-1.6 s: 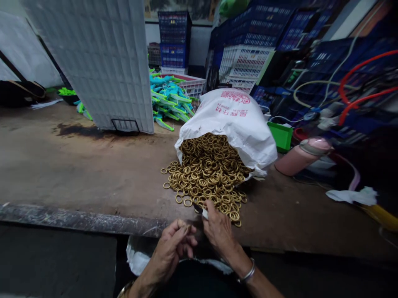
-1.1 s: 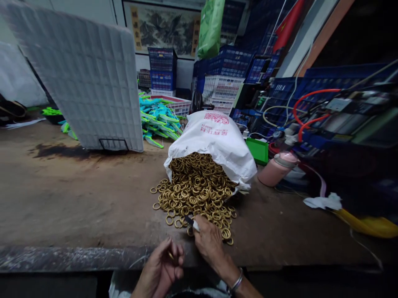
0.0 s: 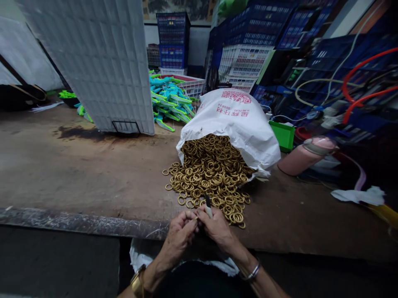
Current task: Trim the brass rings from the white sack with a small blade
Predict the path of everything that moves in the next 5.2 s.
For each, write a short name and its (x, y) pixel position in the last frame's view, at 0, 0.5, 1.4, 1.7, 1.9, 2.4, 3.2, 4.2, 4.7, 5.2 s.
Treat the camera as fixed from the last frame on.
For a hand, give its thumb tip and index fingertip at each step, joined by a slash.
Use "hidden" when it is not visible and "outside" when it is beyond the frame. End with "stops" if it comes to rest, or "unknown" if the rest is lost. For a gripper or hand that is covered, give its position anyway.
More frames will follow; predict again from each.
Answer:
small blade with white-wrapped handle: (208, 207) (198, 220) (187, 205) (190, 202) (203, 200) (209, 199) (197, 215) (190, 204) (193, 209) (195, 209)
brass ring: (196, 219) (190, 219) (175, 228) (173, 232) hidden hidden hidden (167, 234) hidden hidden
brass ring: hidden hidden hidden hidden (193, 200) (194, 204) (190, 212) (172, 222) hidden hidden
left hand: (199, 218)/(197, 224) (196, 217)/(191, 222) (178, 221)/(180, 222) (177, 216)/(179, 224) (183, 210)/(183, 212) (193, 205)/(193, 210) (191, 212)/(190, 218) (172, 216)/(176, 214) (183, 211)/(184, 217) (184, 215)/(183, 226)
right hand: (197, 210)/(197, 219) (207, 228)/(196, 222) (196, 209)/(191, 204) (199, 207)/(193, 205) (197, 198)/(195, 204) (198, 201)/(199, 207) (202, 219)/(194, 218) (193, 208)/(192, 205) (187, 212)/(187, 214) (187, 209)/(191, 218)

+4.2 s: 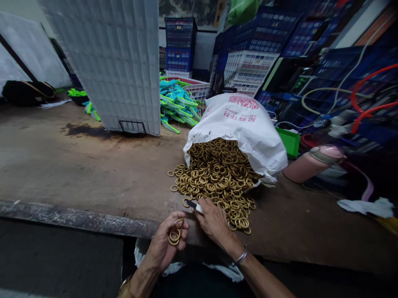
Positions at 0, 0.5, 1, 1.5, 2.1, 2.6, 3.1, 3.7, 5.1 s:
small blade with white-wrapped handle: (195, 206) (199, 212) (202, 212) (195, 223) (191, 206) (185, 201) (200, 207) (200, 210) (183, 199)
brass ring: hidden (190, 215) (191, 221) (187, 222) (185, 226) (173, 226) hidden hidden hidden
brass ring: hidden hidden hidden hidden hidden hidden (189, 220) (189, 221) (173, 225)
left hand: (179, 217)/(183, 216) (190, 214)/(190, 219) (192, 217)/(190, 228) (191, 215)/(188, 224) (183, 226)/(183, 233) (172, 215)/(176, 219) (190, 218)/(191, 216) (192, 219)/(191, 228) (173, 214)/(176, 216)
right hand: (199, 211)/(198, 207) (194, 215)/(194, 217) (194, 212)/(197, 221) (205, 230)/(193, 223) (200, 213)/(195, 208) (193, 206)/(192, 202) (191, 217)/(193, 220) (193, 212)/(195, 222) (193, 203)/(189, 200)

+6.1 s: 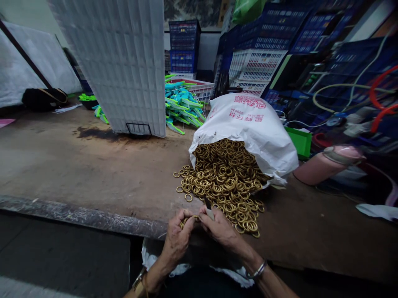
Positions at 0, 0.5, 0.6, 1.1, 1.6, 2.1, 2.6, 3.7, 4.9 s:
small blade with white-wrapped handle: (208, 209) (209, 208) (210, 209) (200, 221) (193, 217) (186, 196) (193, 203) (208, 213) (212, 214)
brass ring: (196, 218) (197, 220) (198, 219) (191, 221) (188, 224) (178, 227) (177, 228) hidden hidden
brass ring: hidden hidden hidden hidden hidden hidden (190, 207) (197, 222) (201, 259)
left hand: (197, 217)/(196, 222) (197, 218)/(196, 228) (197, 219)/(196, 227) (196, 218)/(191, 225) (189, 223)/(186, 230) (179, 219)/(181, 224) (179, 217)/(179, 220) (197, 220)/(197, 231) (202, 256)/(199, 266)
right hand: (198, 214)/(202, 222) (199, 213)/(201, 220) (201, 212)/(201, 220) (210, 230)/(198, 221) (205, 223)/(198, 217) (192, 202)/(193, 197) (199, 210)/(194, 205) (201, 213)/(201, 223) (225, 220)/(215, 215)

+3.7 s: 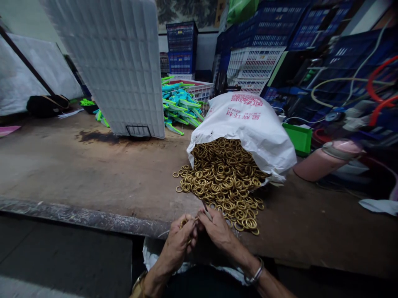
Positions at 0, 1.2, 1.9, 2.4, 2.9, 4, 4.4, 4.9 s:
small blade with white-wrapped handle: (206, 211) (211, 212) (209, 208) (214, 208) (215, 216) (207, 216) (209, 214) (200, 227)
brass ring: (195, 220) (199, 257) hidden hidden hidden hidden hidden hidden
brass ring: hidden hidden hidden (209, 212) (205, 214) (196, 224) (198, 227) (193, 224)
left hand: (195, 218)/(195, 230) (200, 253)/(197, 264) (185, 248)/(176, 253) (188, 248)/(181, 260) (191, 245)/(191, 255) (201, 225)/(203, 233) (199, 222)/(201, 234) (198, 221)/(197, 228)
right hand: (200, 212)/(200, 222) (223, 219)/(214, 213) (218, 213)/(215, 210) (217, 211)/(212, 211) (207, 212)/(208, 223) (198, 217)/(200, 227) (200, 215)/(202, 233) (210, 235)/(200, 227)

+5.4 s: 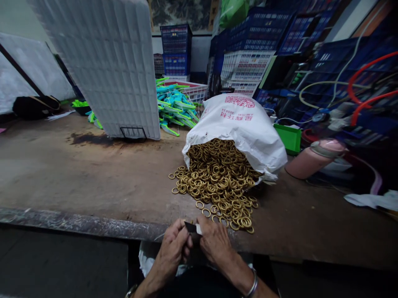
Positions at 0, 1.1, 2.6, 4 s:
small blade with white-wrapped handle: (195, 228) (195, 205) (206, 214) (204, 212)
brass ring: (187, 230) (174, 237) hidden (176, 242)
brass ring: hidden hidden (196, 215) (180, 232)
left hand: (189, 225)/(189, 236) (179, 219)/(180, 226) (196, 215)/(195, 225) (181, 219)/(185, 224)
right hand: (206, 232)/(198, 225) (205, 209)/(202, 205) (203, 213)/(202, 219) (212, 217)/(209, 211)

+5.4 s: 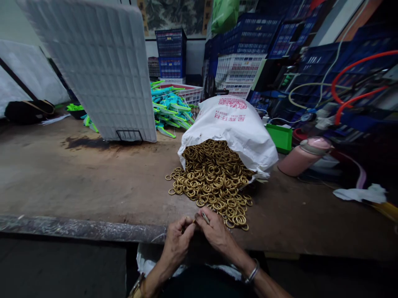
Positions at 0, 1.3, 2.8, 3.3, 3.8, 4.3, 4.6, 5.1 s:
small blade with white-wrapped handle: (205, 217) (195, 224) (217, 211) (203, 225) (211, 224) (213, 228) (224, 226) (217, 223)
brass ring: (193, 221) (186, 222) (189, 228) hidden hidden hidden hidden hidden
brass ring: hidden hidden (211, 218) (191, 230) (199, 237) (200, 244) (190, 258) (192, 251)
left hand: (199, 223)/(196, 231) (191, 221)/(189, 231) (189, 230)/(190, 237) (193, 231)/(193, 243) (204, 235)/(202, 247) (204, 247)/(204, 256) (197, 247)/(201, 256) (193, 236)/(198, 244)
right hand: (198, 214)/(201, 223) (206, 230)/(197, 223) (224, 216)/(216, 211) (192, 223)/(192, 233) (200, 227)/(200, 240) (203, 233)/(206, 251) (224, 227)/(217, 223) (225, 226)/(220, 223)

